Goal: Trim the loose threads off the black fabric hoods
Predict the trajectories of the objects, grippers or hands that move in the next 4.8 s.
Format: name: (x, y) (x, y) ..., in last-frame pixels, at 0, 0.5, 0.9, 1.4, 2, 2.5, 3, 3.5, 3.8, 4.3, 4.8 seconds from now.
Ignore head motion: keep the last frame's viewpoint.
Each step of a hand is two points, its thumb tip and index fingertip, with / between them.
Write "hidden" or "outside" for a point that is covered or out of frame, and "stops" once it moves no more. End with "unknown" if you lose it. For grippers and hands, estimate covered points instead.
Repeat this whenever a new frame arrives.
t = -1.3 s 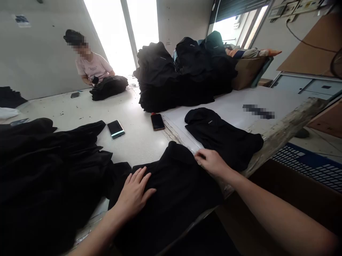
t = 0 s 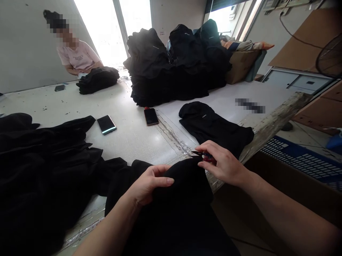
black fabric hood: (174, 203) (170, 210) (168, 213) (167, 209) (162, 199) (157, 194) (159, 200) (158, 206) (157, 206) (155, 209) (157, 210)
small thread snips: (203, 156) (191, 160) (187, 159) (187, 159) (182, 145) (176, 142) (163, 157) (162, 162) (162, 159) (163, 164) (163, 165)
left hand: (175, 182)/(178, 174) (173, 187)/(179, 172) (170, 186)/(180, 173) (169, 185)/(178, 170) (156, 168)/(164, 155) (153, 164)/(156, 157) (152, 158)/(158, 163) (154, 162)/(162, 167) (155, 161)/(160, 168) (155, 162)/(158, 160) (157, 164)/(161, 160)
right hand: (200, 163)/(194, 152) (185, 171)/(175, 167) (183, 170)/(174, 169) (182, 168)/(173, 169) (175, 151)/(168, 143) (172, 149)/(167, 142) (165, 156)/(157, 156) (165, 161)/(159, 163) (168, 158)/(162, 161) (166, 162)/(158, 162) (167, 164)/(160, 163)

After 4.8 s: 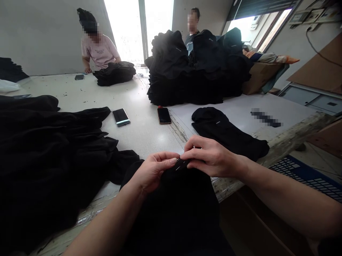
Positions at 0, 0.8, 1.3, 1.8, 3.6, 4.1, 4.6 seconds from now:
black fabric hood: (177, 203) (179, 199) (177, 205) (176, 204) (171, 191) (179, 220) (171, 189)
small thread snips: (185, 162) (190, 157) (186, 163) (185, 161) hidden hidden hidden
left hand: (179, 160)/(181, 157) (176, 159)/(177, 152) (177, 161)/(180, 152) (177, 163)/(180, 154) (142, 191)/(142, 183) outside (169, 176)/(170, 179)
right hand: (189, 161)/(182, 160) (195, 156)/(188, 155) (190, 162)/(183, 162) (190, 163)/(185, 166) (193, 166)/(191, 162) unknown

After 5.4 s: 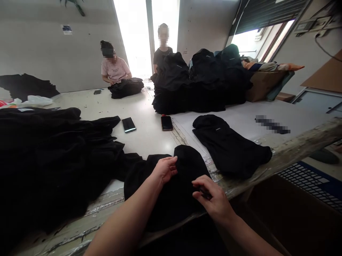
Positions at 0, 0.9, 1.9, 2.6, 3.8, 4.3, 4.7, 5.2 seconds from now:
black fabric hood: (174, 186) (146, 178) (147, 187) (148, 188) (150, 188) (151, 187) (168, 187) (187, 181)
small thread snips: (203, 191) (178, 178) (185, 197) (190, 197) (191, 184) (195, 177) (220, 167) (225, 139)
left hand: (180, 156)/(178, 160) (161, 169)/(157, 161) (172, 188)/(168, 173) (168, 173)/(171, 178) (180, 182)/(182, 179) (168, 185)/(169, 176) (135, 218)/(137, 209) (156, 214)/(157, 213)
right hand: (193, 190)/(192, 186) (170, 178)/(168, 172) (178, 195)/(176, 193) (182, 196)/(182, 194) (184, 183)/(181, 183) (187, 179)/(185, 171) (210, 159)/(211, 155) (219, 140)/(218, 140)

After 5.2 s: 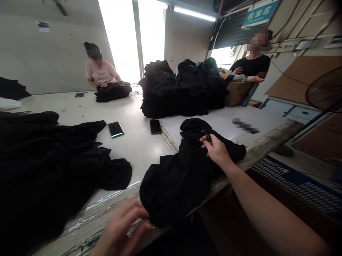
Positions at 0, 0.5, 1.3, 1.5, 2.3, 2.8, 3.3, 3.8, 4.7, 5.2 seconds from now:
black fabric hood: (176, 181) (179, 173) (161, 193) (161, 193) (159, 188) (162, 198) (162, 195) (160, 199) (170, 185) (173, 170)
small thread snips: (208, 139) (200, 144) (189, 152) (178, 150) (196, 149) (164, 172) (175, 152) (161, 169) (191, 154) (223, 148)
left hand: (146, 216)/(146, 215) (144, 187)/(147, 187) (120, 167)/(119, 166) (120, 166)/(119, 166) (114, 165)/(115, 169) (146, 171)/(151, 173) (144, 172)/(150, 173) (144, 173)/(149, 173) (145, 174)/(147, 171) unknown
right hand: (203, 141)/(203, 140) (217, 168)/(213, 162) (182, 156)/(183, 152) (175, 155)/(174, 149) (191, 151)/(191, 151) (161, 171)/(155, 171) (162, 160)/(168, 164) (158, 172)/(152, 170) (191, 159)/(188, 157) (199, 151)/(195, 147)

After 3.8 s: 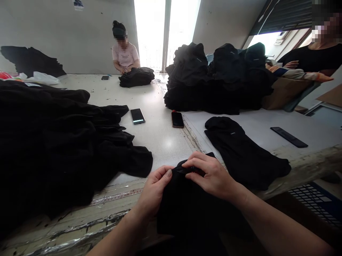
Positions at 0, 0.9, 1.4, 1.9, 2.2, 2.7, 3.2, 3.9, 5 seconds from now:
black fabric hood: (192, 205) (196, 188) (200, 173) (252, 151) (262, 146) (246, 154) (245, 146) (240, 145) (240, 144)
small thread snips: (193, 170) (219, 157) (274, 161) outside (311, 148) (216, 113) (223, 121) (227, 122) (221, 123)
right hand: (188, 173)/(183, 169) (219, 163)/(215, 160) (235, 158)/(230, 152) outside (302, 147)/(304, 147) (218, 114)/(216, 116) (221, 120)/(219, 121) (224, 124)/(224, 120) (223, 124)/(221, 123)

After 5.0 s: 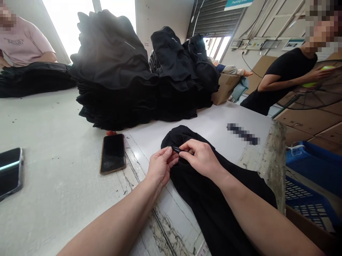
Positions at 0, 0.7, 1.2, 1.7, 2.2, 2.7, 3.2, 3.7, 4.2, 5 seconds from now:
black fabric hood: (216, 196) (220, 201) (218, 199) (222, 201) (224, 193) (223, 191) (221, 194) (218, 204) (174, 193) (174, 193)
small thread snips: (180, 151) (179, 151) (193, 135) (198, 136) (202, 138) (194, 141) (199, 137) (172, 152) (130, 205) hidden
left hand: (172, 148)/(174, 149) (173, 148)/(173, 149) (171, 153)/(170, 151) (184, 149)/(179, 148) (171, 143)/(174, 144) (170, 142)/(173, 144) (174, 143)/(173, 146) (160, 160)/(161, 151) unknown
right hand: (182, 152)/(180, 151) (181, 151)/(180, 152) (191, 136)/(192, 133) unknown

